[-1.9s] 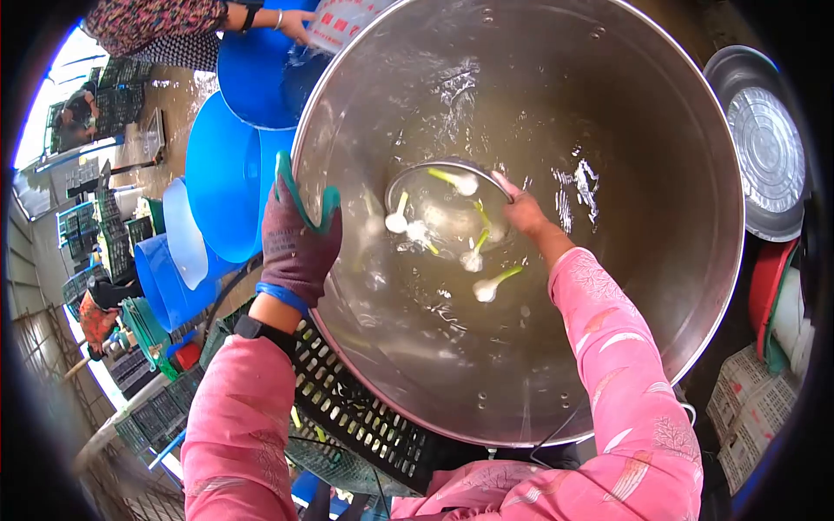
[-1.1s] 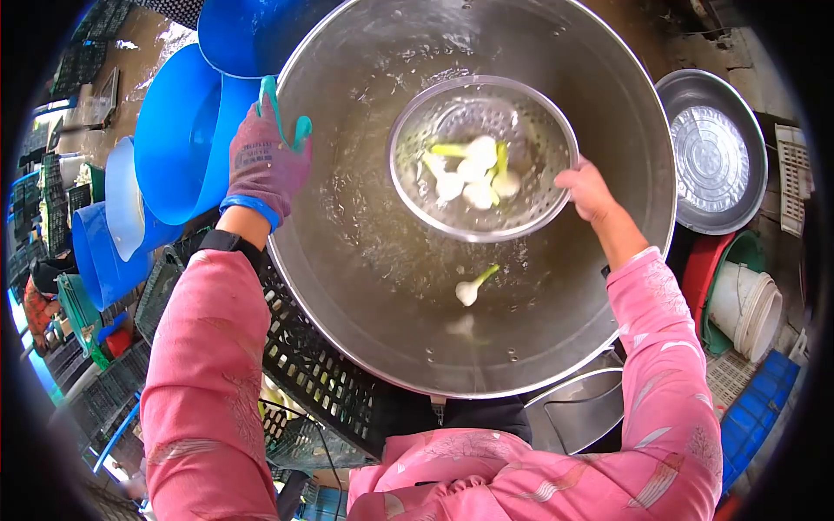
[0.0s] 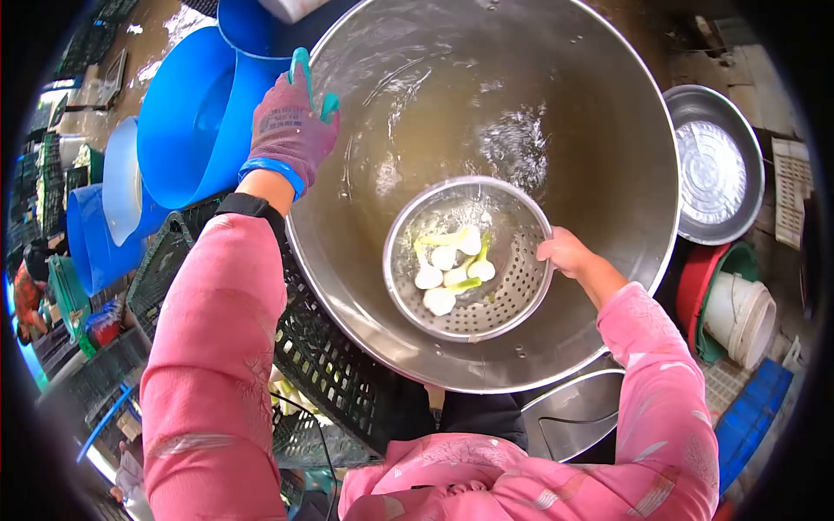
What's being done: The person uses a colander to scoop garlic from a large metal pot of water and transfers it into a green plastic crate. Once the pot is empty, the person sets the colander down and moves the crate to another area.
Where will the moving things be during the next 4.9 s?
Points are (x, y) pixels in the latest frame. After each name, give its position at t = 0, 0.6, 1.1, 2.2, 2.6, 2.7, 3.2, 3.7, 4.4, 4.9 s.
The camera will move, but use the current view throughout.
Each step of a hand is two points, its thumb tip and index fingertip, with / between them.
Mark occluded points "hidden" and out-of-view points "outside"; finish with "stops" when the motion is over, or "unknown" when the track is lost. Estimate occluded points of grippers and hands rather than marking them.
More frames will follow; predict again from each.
perforated steel colander: (468, 259) (533, 472) (444, 502) (396, 487) (434, 484) (456, 485) (566, 425) (580, 179) (500, 200) (482, 190)
bunch of white garlic bulbs: (452, 267) (521, 455) (446, 491) hidden hidden hidden hidden hidden hidden hidden
left hand: (327, 100)/(302, 57) (373, 247)/(355, 184) (461, 505)/(483, 495) (430, 490)/(439, 478) (444, 498)/(457, 484) (447, 500)/(462, 486) (421, 500)/(444, 483) (347, 167)/(322, 111) (328, 99)/(300, 58) (327, 95)/(302, 58)
right hand: (541, 255)/(527, 238) (540, 519)/(554, 498) outside (399, 500)/(398, 500) (421, 516)/(427, 505) (441, 519)/(449, 505) (536, 486)/(558, 464) (597, 223)/(621, 187) (491, 212)/(491, 181) (470, 217)/(471, 191)

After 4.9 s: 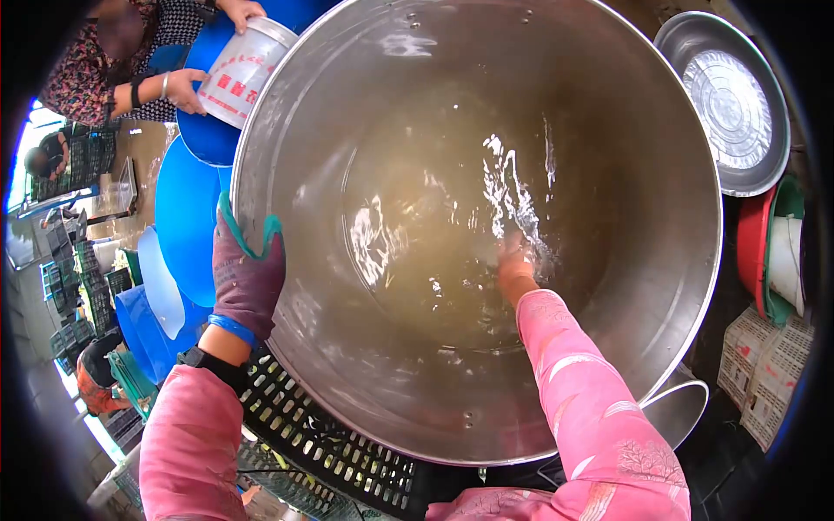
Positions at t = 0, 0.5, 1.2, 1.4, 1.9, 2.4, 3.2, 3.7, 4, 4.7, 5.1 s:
perforated steel colander: (511, 234) (513, 251) (457, 270) (443, 244) (513, 206) (565, 297) (721, 416) (613, 295) (580, 239) (492, 146) (492, 139)
left hand: (273, 225)/(230, 191) (276, 227)/(231, 193) (272, 228)/(232, 196) (274, 225)/(233, 194) (270, 222)/(229, 190) (255, 239)/(205, 206) outside (272, 508)/(222, 474) (240, 281)/(191, 252) (270, 245)/(218, 215) (272, 242)/(222, 214)
right hand: (504, 268)/(499, 238) (510, 270)/(514, 246) (459, 277)/(459, 269) (457, 255)/(456, 249) (547, 203)/(540, 200) (582, 321)/(586, 313) (704, 467)/(737, 440) (632, 323)/(638, 305) (631, 261)/(624, 265) (528, 170)/(522, 172) (528, 185)/(525, 178)

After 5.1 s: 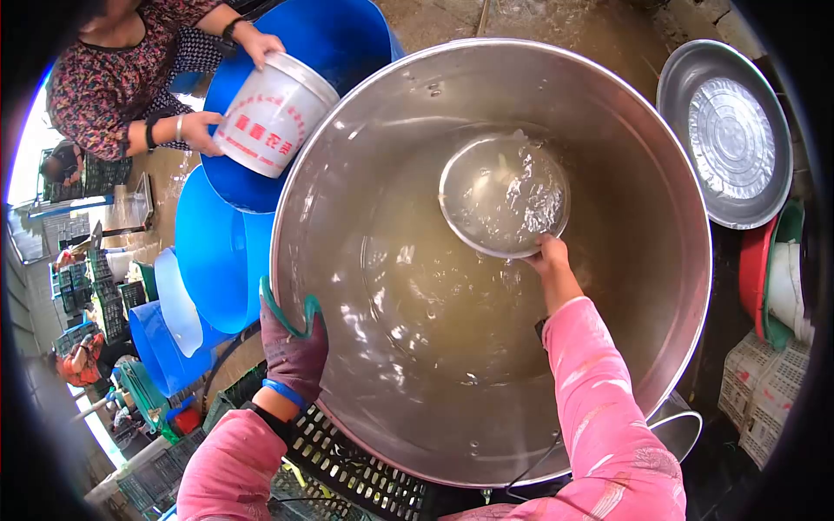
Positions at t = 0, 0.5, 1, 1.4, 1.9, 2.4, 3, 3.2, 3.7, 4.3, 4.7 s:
perforated steel colander: (504, 194) (541, 223) (555, 226) (527, 277) (519, 320) (493, 351) (519, 353) (534, 341) (534, 318) (534, 282) (525, 269)
few white garlic bulbs: hidden (523, 220) (549, 244) (535, 286) (519, 325) (495, 354) (519, 327) (536, 318) (549, 307) hidden hidden
left hand: (313, 304)/(267, 278) (311, 310)/(261, 285) (313, 306)/(265, 284) (313, 305)/(267, 281) (314, 304)/(267, 281) (309, 304)/(263, 281) (305, 309)/(255, 287) (303, 310)/(254, 289) (308, 306)/(260, 284) (313, 302)/(267, 278) (314, 301)/(269, 277)
right hand: (536, 238)/(533, 230) (604, 263)/(601, 240) (614, 229)/(600, 192) (574, 266)/(552, 248) (568, 306)/(560, 292) (555, 339)/(547, 329) (578, 373)/(574, 357) (582, 357)/(582, 350) (581, 338)/(575, 340) (562, 296)/(558, 292) (559, 285)/(553, 283)

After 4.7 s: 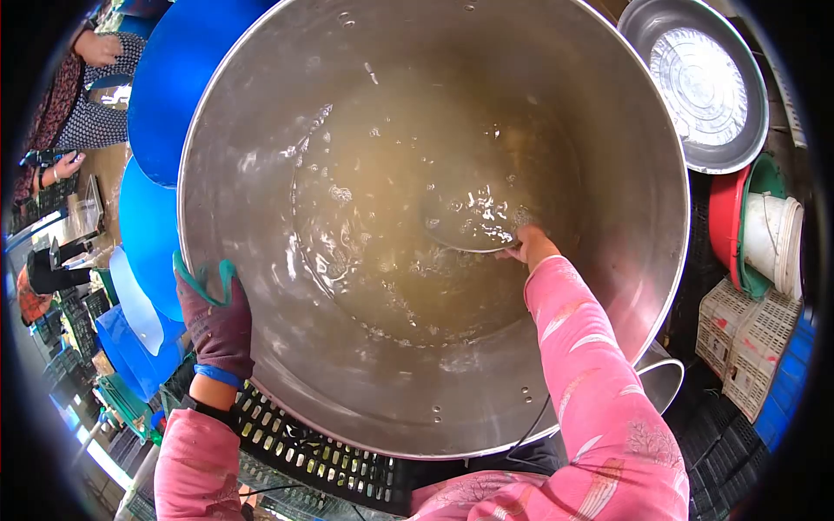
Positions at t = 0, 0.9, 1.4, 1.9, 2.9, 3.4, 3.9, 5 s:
perforated steel colander: (474, 212) (488, 144) (436, 213) (614, 470) (495, 516) (444, 499) (397, 507) (412, 501)
few white garlic bulbs: hidden (484, 133) (408, 192) (610, 443) (503, 504) (455, 486) (409, 494) hidden
left hand: (227, 269)/(178, 249) (230, 268)/(182, 248) (219, 280)/(170, 266) (325, 470)/(282, 440) (513, 500)/(512, 497) (470, 487)/(466, 486) (431, 493)/(424, 486) (510, 478)/(506, 470)
right hand: (514, 227)/(507, 226) (535, 187)/(537, 175) (526, 254)/(520, 228) outside/(632, 508) outside (423, 515)/(425, 506) outside/(369, 513) (404, 520)/(408, 517)

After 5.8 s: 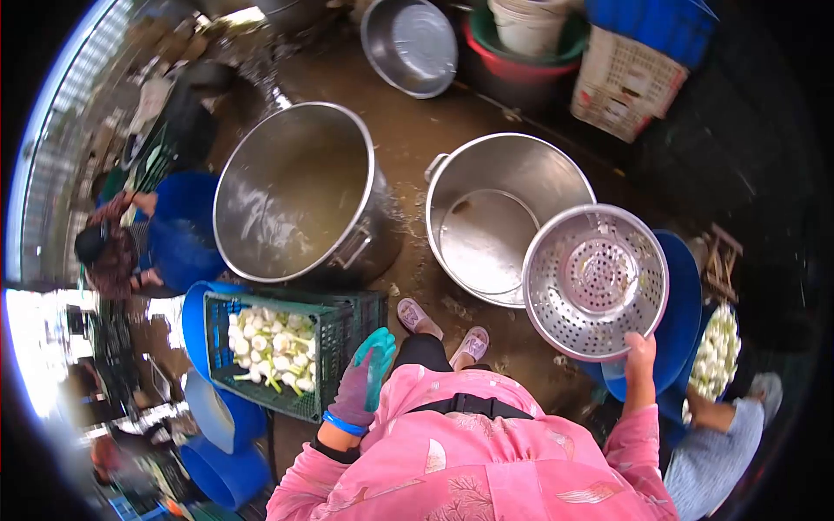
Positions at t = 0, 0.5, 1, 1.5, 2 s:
perforated steel colander: (596, 281) (428, 172) (297, 140) (308, 163) (344, 198)
left hand: (373, 349)/(384, 331) (244, 293)/(256, 283) (227, 254)/(217, 263) (229, 244)/(217, 249) (231, 244)/(218, 247)
right hand: (626, 340)/(630, 317) (471, 213)/(470, 203) (318, 131)/(315, 109) (321, 154)/(313, 146) (351, 198)/(352, 188)

